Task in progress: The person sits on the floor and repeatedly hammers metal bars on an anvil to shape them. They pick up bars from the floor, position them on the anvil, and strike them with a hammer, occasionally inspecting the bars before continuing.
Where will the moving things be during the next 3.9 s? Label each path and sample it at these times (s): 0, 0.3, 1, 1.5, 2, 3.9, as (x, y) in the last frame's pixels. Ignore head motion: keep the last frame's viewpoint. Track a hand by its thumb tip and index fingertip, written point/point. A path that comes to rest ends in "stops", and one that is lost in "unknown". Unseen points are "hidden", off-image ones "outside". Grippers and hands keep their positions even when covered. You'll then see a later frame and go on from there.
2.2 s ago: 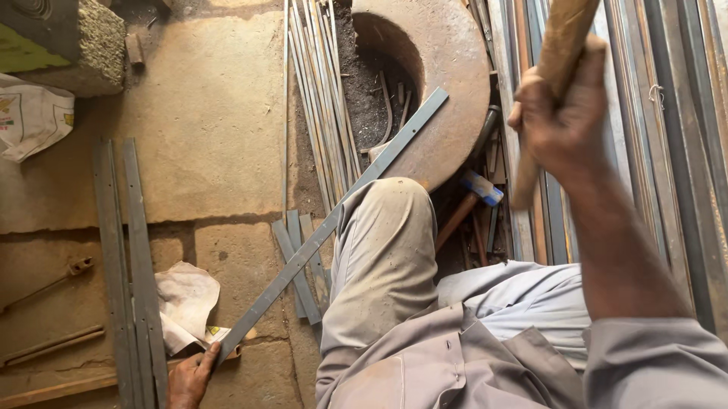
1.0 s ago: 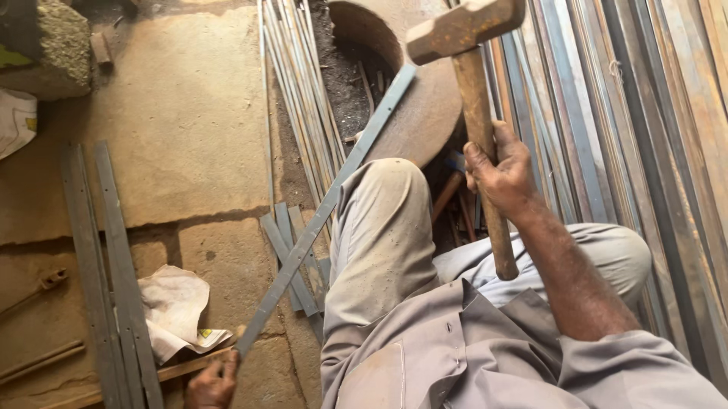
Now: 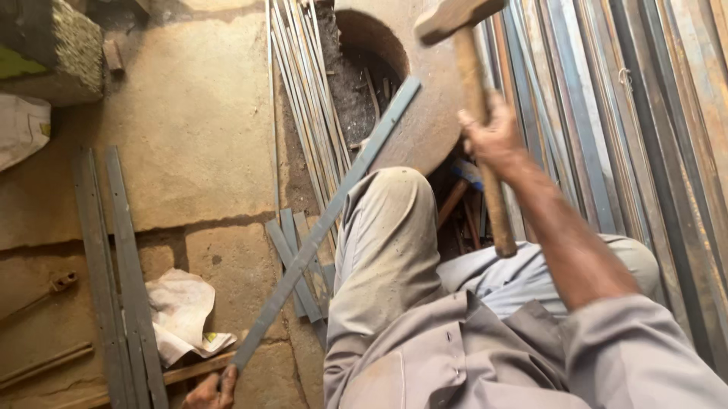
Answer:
long flat metal bar with holes: (322, 225) (321, 230) (383, 132) (425, 60) (485, 82) (403, 103)
large wooden-handled hammer: (478, 108) (539, 62) (466, 199) (461, 202) (486, 226) (486, 226)
left hand: (232, 362)/(230, 365) (225, 369)/(217, 375) (302, 264)/(289, 272) (351, 172)/(335, 185) (464, 134)/(466, 144) (400, 142)/(391, 153)
right hand: (463, 115)/(476, 94) (516, 50)/(540, 20) (450, 189)/(450, 188) (442, 198)/(439, 202) (470, 214)/(479, 193) (471, 224)/(477, 215)

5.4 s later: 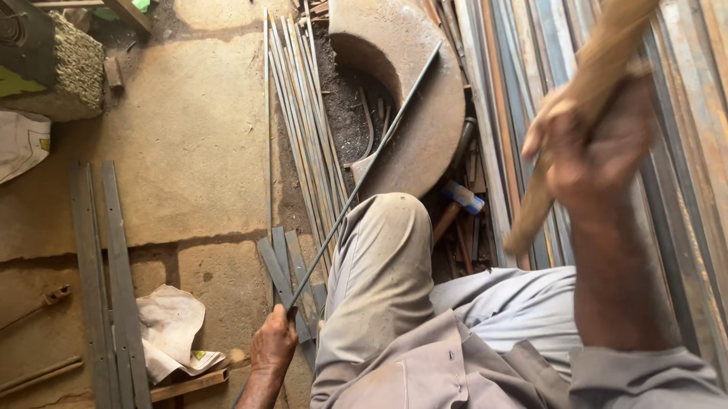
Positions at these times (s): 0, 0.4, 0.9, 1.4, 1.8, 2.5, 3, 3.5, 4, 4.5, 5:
long flat metal bar with holes: (359, 185) (359, 185) (351, 193) (361, 204) (369, 166) (398, 113) (435, 116) (577, 103) (466, 106) (377, 173) (378, 154)
large wooden-handled hammer: (591, 85) (459, 140) (608, 91) (466, 173) (467, 238) (464, 239) (473, 241) (492, 270) (492, 270) (498, 213) (490, 209)
left hand: (293, 314)/(282, 317) (290, 314)/(280, 318) (276, 334)/(265, 339) (286, 329)/(274, 330) (332, 238)/(327, 243) (303, 246)/(293, 255) (392, 186)/(390, 193) (544, 134)/(559, 138) (444, 143)/(446, 156) (322, 302)/(305, 292) (327, 308)/(312, 308)
right hand: (552, 111)/(583, 83) (449, 148)/(469, 115) (557, 105)/(615, 70) (448, 180)/(459, 154) (446, 227)/(449, 225) (438, 224)/(440, 221) (457, 233)/(458, 218) (601, 251)/(550, 216) (455, 262)/(454, 242) (516, 254)/(519, 225) (355, 212)/(355, 200)

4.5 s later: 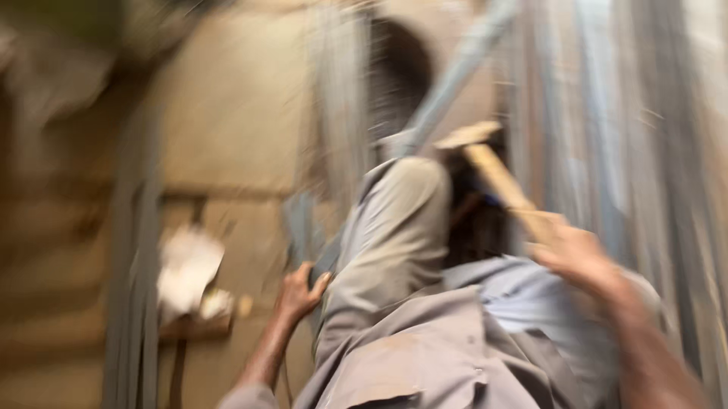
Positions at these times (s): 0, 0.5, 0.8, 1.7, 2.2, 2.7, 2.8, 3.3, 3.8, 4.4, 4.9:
long flat metal bar with holes: (404, 153) (396, 145) (308, 327) (160, 280) stops
large wooden-handled hammer: (518, 202) (511, 194) (511, 194) (489, 175) (511, 216) (589, 217) (597, 208) (576, 182) (572, 198) stops
short flat metal bar with holes: (298, 239) (298, 239) (298, 239) (298, 239) (298, 239) (298, 239) (298, 239) (298, 239) (285, 250) (213, 182) (370, 198)
left hand: (332, 270)/(316, 259) (335, 277)/(320, 276) (326, 339)/(309, 335) (272, 284)/(259, 279) (328, 309)/(318, 305) (321, 328)/(311, 325) (318, 332)/(309, 330) (324, 279)/(305, 277) (296, 273)/(293, 274) (190, 202)/(177, 222) (353, 208)/(339, 222)
right hand: (528, 250)/(534, 225) (378, 186)/(379, 176) (329, 203)/(328, 193) (465, 208)/(469, 179) (470, 194)/(469, 187) (543, 167)/(543, 170) (554, 173)/(551, 177) (541, 206)/(557, 197) (439, 218)/(445, 223) (454, 188)/(453, 192) (460, 193)/(462, 197)

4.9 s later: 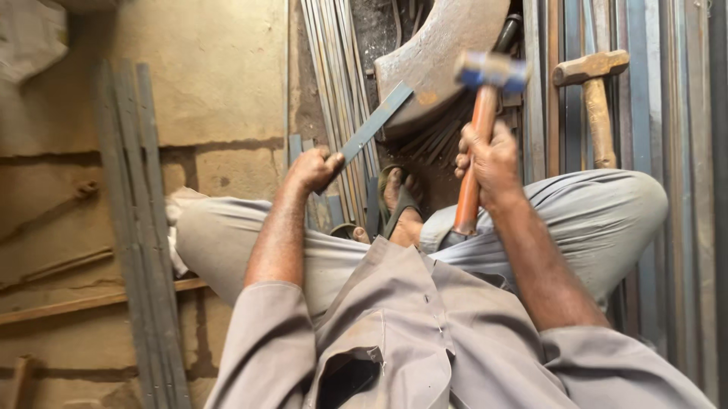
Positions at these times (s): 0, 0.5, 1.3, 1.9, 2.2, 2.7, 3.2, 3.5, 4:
small blue-headed hammer: (481, 136) (438, 102) (433, 101) (466, 126) (461, 125) (459, 123) (462, 119) (457, 106) outside
short flat metal bar with holes: (366, 133) (375, 131) (373, 129) (443, 82) (451, 63) (457, 63) (414, 64) (423, 52) (424, 52)
left hand: (351, 147)/(338, 164) (356, 145)/(340, 166) (356, 146)/(342, 170) (448, 89)/(460, 88) (446, 57)/(464, 69) (449, 64)/(469, 77) (392, 86)/(383, 72) (390, 59)/(379, 65) (396, 64)/(377, 80)
right hand: (467, 115)/(469, 120) (433, 91)/(446, 59) (422, 90)/(440, 73) (446, 114)/(454, 120) (447, 115)/(454, 123) (450, 118)/(456, 123) (446, 118)/(455, 125) (459, 105)/(447, 116) (503, 23)/(500, 27)

